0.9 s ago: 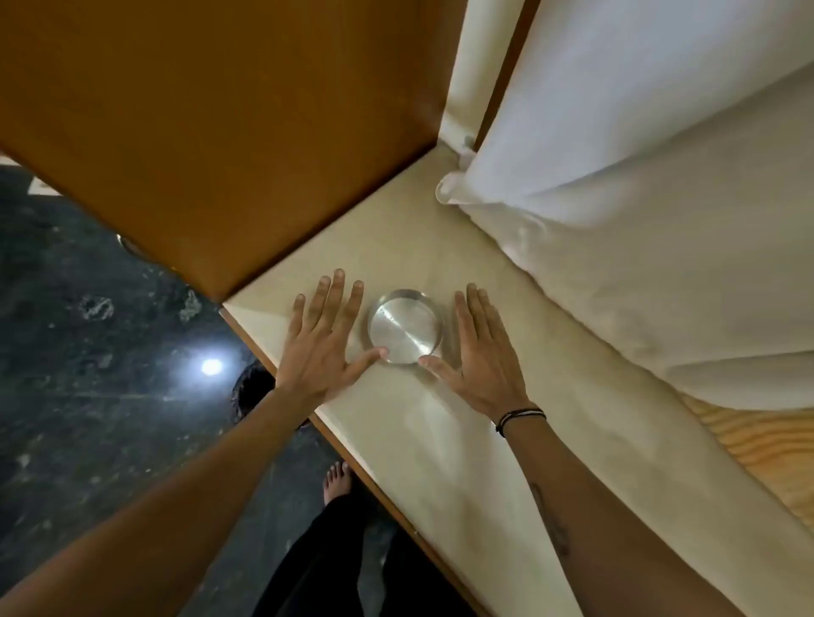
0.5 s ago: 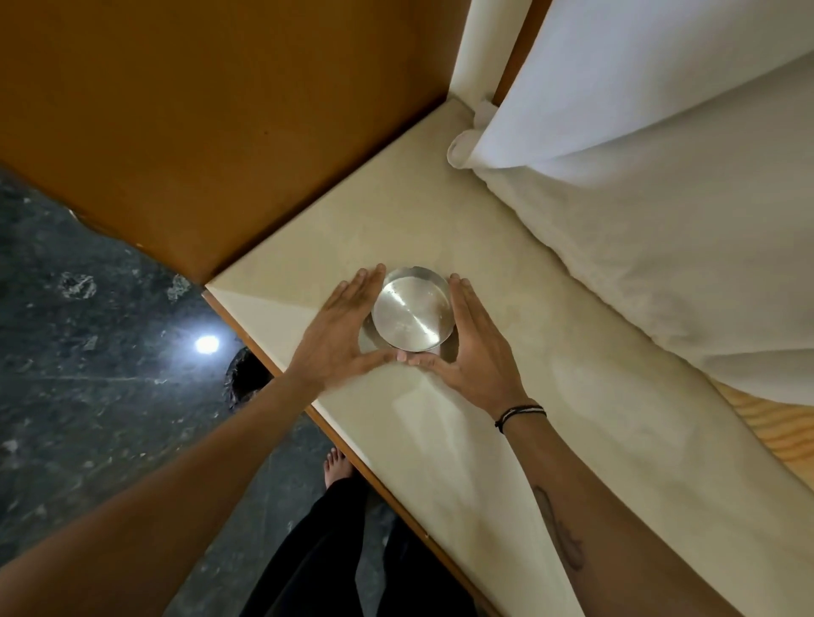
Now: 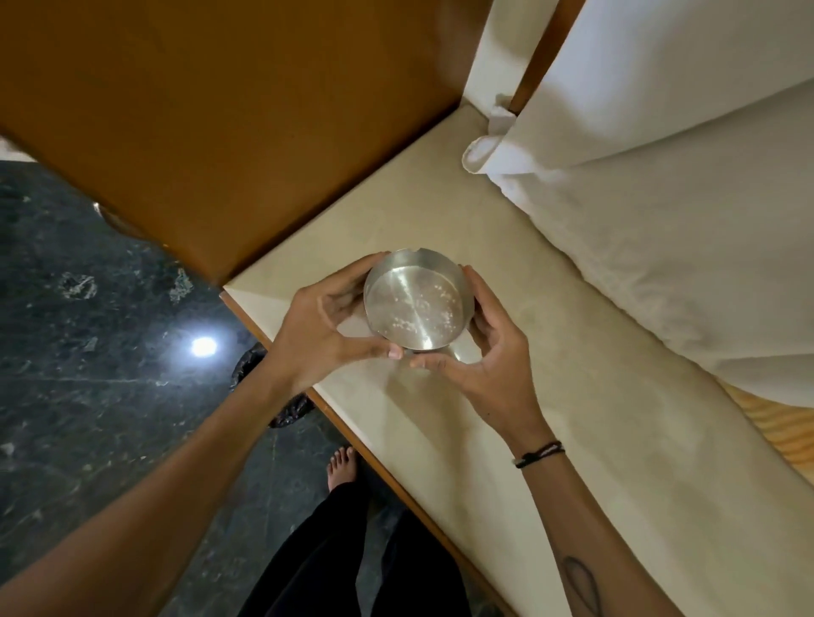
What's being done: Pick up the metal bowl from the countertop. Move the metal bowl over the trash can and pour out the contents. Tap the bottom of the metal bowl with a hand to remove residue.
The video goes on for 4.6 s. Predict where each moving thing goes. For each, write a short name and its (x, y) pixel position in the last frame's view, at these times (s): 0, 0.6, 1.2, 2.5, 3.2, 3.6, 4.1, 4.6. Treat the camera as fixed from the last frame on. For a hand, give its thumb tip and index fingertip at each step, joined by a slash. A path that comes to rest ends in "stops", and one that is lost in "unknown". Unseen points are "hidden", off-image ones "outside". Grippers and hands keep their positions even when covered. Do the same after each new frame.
round metal bowl: (418, 300) (240, 415) (200, 444) (260, 383) (276, 378) (285, 377) (301, 365) hidden
left hand: (394, 358)/(390, 261) (217, 490)/(151, 357) (183, 488)/(173, 425) (234, 379)/(243, 386) (243, 375)/(256, 378) (236, 426)/(260, 431) (244, 503)/(244, 502) unknown
right hand: (413, 359)/(464, 275) (263, 502)/(309, 349) (193, 486)/(228, 406) (274, 378)/(274, 385) (270, 381)/(273, 349) (264, 402)/(247, 373) (271, 411)/(251, 381) (274, 414)/(263, 377)

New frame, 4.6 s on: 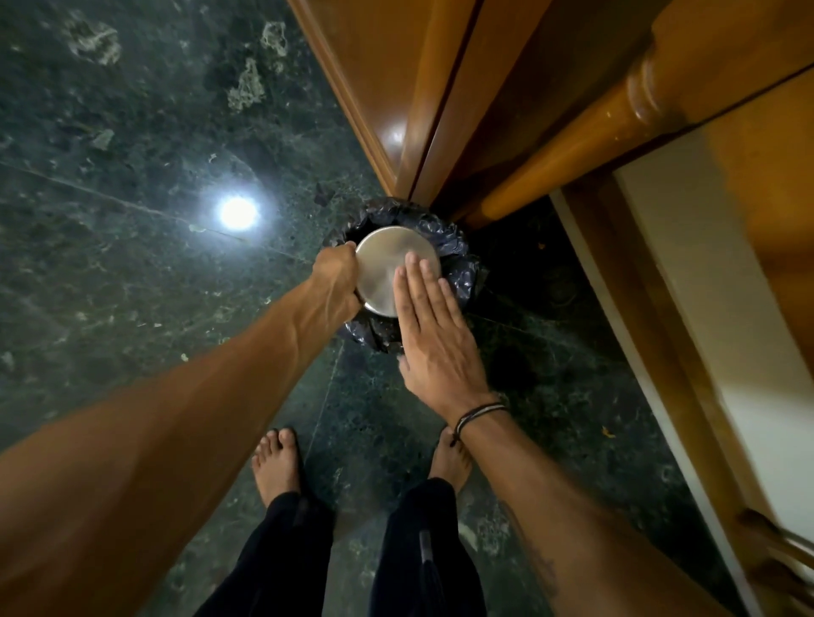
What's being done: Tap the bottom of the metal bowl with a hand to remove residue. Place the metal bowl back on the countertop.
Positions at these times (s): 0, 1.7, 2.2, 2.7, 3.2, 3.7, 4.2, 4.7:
round metal bowl: hidden hidden (403, 279) (384, 283) (403, 298) hidden hidden hidden
right hand: (400, 333)/(409, 259) (396, 332)/(399, 256) (404, 330)/(411, 256) (380, 285)/(442, 241) unknown

